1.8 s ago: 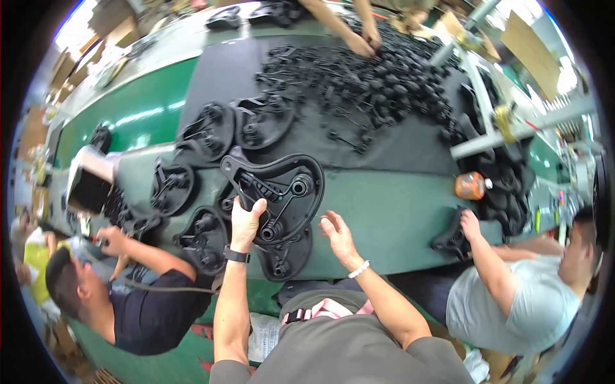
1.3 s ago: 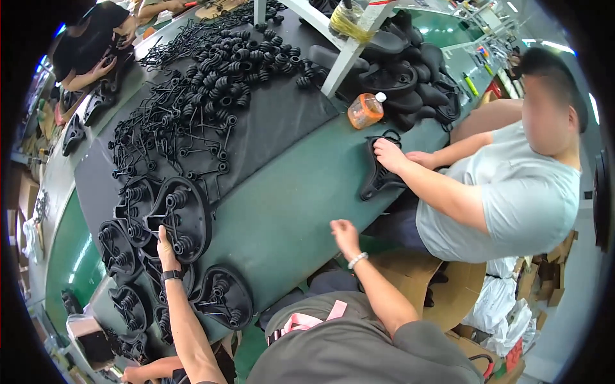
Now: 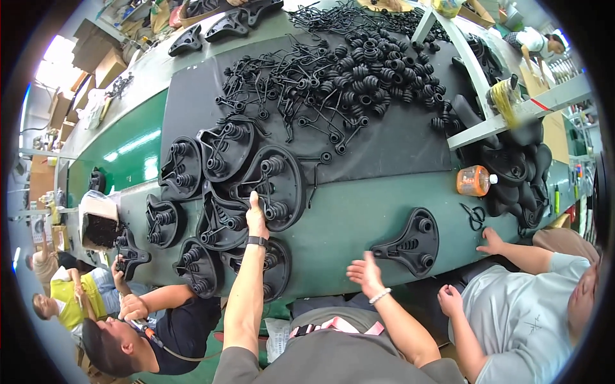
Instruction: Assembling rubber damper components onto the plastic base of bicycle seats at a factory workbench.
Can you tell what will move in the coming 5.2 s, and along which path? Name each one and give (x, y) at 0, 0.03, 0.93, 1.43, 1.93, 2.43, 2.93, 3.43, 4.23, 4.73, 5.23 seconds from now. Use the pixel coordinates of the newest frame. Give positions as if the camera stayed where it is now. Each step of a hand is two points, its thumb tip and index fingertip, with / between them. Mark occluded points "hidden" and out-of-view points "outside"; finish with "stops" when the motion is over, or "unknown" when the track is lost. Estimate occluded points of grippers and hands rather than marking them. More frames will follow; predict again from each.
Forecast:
black plastic saddle base: (412, 244) (412, 244) (412, 244) (419, 244) (429, 246) (444, 243) stops
black wire saddle rail: hidden hidden (452, 206) (444, 216) stops
black ribbed rubber damper: (425, 225) (425, 225) (425, 225) (425, 225) (425, 225) (429, 224) (421, 223) (424, 250) (412, 241) (415, 224) (415, 223)
black ribbed rubber damper: (427, 260) (427, 260) (427, 260) (427, 260) (428, 262) (428, 262) (431, 258) (431, 256) (426, 258) (414, 260) (411, 258)
left hand: (253, 192)/(266, 198) (252, 191)/(266, 198) (242, 186)/(254, 193) (414, 233)/(425, 212) (417, 235)/(430, 215) (422, 264)/(433, 257) (418, 230)/(425, 213) (419, 259)/(430, 243) (416, 252)/(418, 235) (417, 233)/(426, 218) (417, 232)/(426, 216)
right hand: (366, 251)/(354, 261) (353, 251)/(344, 262) (459, 239)/(452, 243) (428, 255)/(442, 247) (415, 264)/(430, 257) (416, 265)/(432, 256) (421, 260)/(439, 252) (423, 258)/(442, 246) (421, 262)/(437, 252) (413, 262)/(429, 255) (409, 259)/(428, 253)

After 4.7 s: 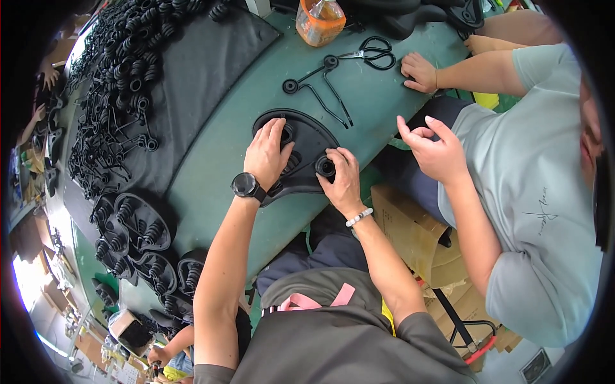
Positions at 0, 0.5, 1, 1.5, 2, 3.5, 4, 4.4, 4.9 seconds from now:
black plastic saddle base: (299, 154) (299, 154) (299, 154) (299, 154) (299, 154) (299, 154) (260, 183) (252, 184) (243, 186)
black wire saddle rail: (321, 91) (321, 91) (321, 91) (321, 91) (321, 91) (321, 88) (362, 91) (336, 122) (273, 181)
black ribbed rubber damper: (284, 132) (287, 131) (280, 130) (256, 152) (253, 145) (270, 147) stops
black ribbed rubber damper: (326, 167) (323, 165) (323, 166) (349, 184) (335, 185) (312, 183) stops
left hand: (290, 144)/(283, 120) (290, 141)/(283, 117) (285, 140)/(275, 118) (241, 150)/(266, 145) (238, 139)/(260, 134) (266, 208)/(243, 178) (256, 216)/(239, 195) unknown
right hand: (322, 173)/(330, 154) (314, 173)/(328, 151) (315, 177)/(331, 151) (356, 184)/(339, 176) (336, 183)/(327, 174) (349, 116)/(358, 119) (343, 105)/(351, 100) (348, 141)/(344, 111) (278, 195)/(270, 186)

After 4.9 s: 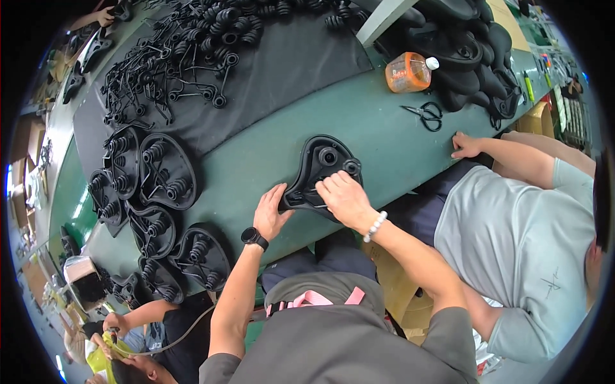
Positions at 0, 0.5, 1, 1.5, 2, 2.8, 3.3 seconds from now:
black plastic saddle base: (319, 177) (330, 174) (343, 178) (357, 181) stops
black wire saddle rail: (332, 184) (324, 185) stops
black ribbed rubber damper: (328, 156) (328, 156) (328, 156) (313, 158) stops
black ribbed rubber damper: (340, 200) (340, 200) (340, 200) (330, 204) stops
left hand: (290, 213)/(284, 184) (290, 212)/(284, 183) (321, 184)/(297, 148) (330, 170)/(322, 143) (330, 169)/(319, 144) (328, 165)/(313, 147) (332, 162)/(310, 138)
right hand: (328, 198)/(323, 187) (310, 197)/(304, 188) (343, 214)/(365, 196) (334, 213)/(350, 195) (337, 208)/(345, 196) (331, 208)/(355, 195) (334, 205)/(354, 193)

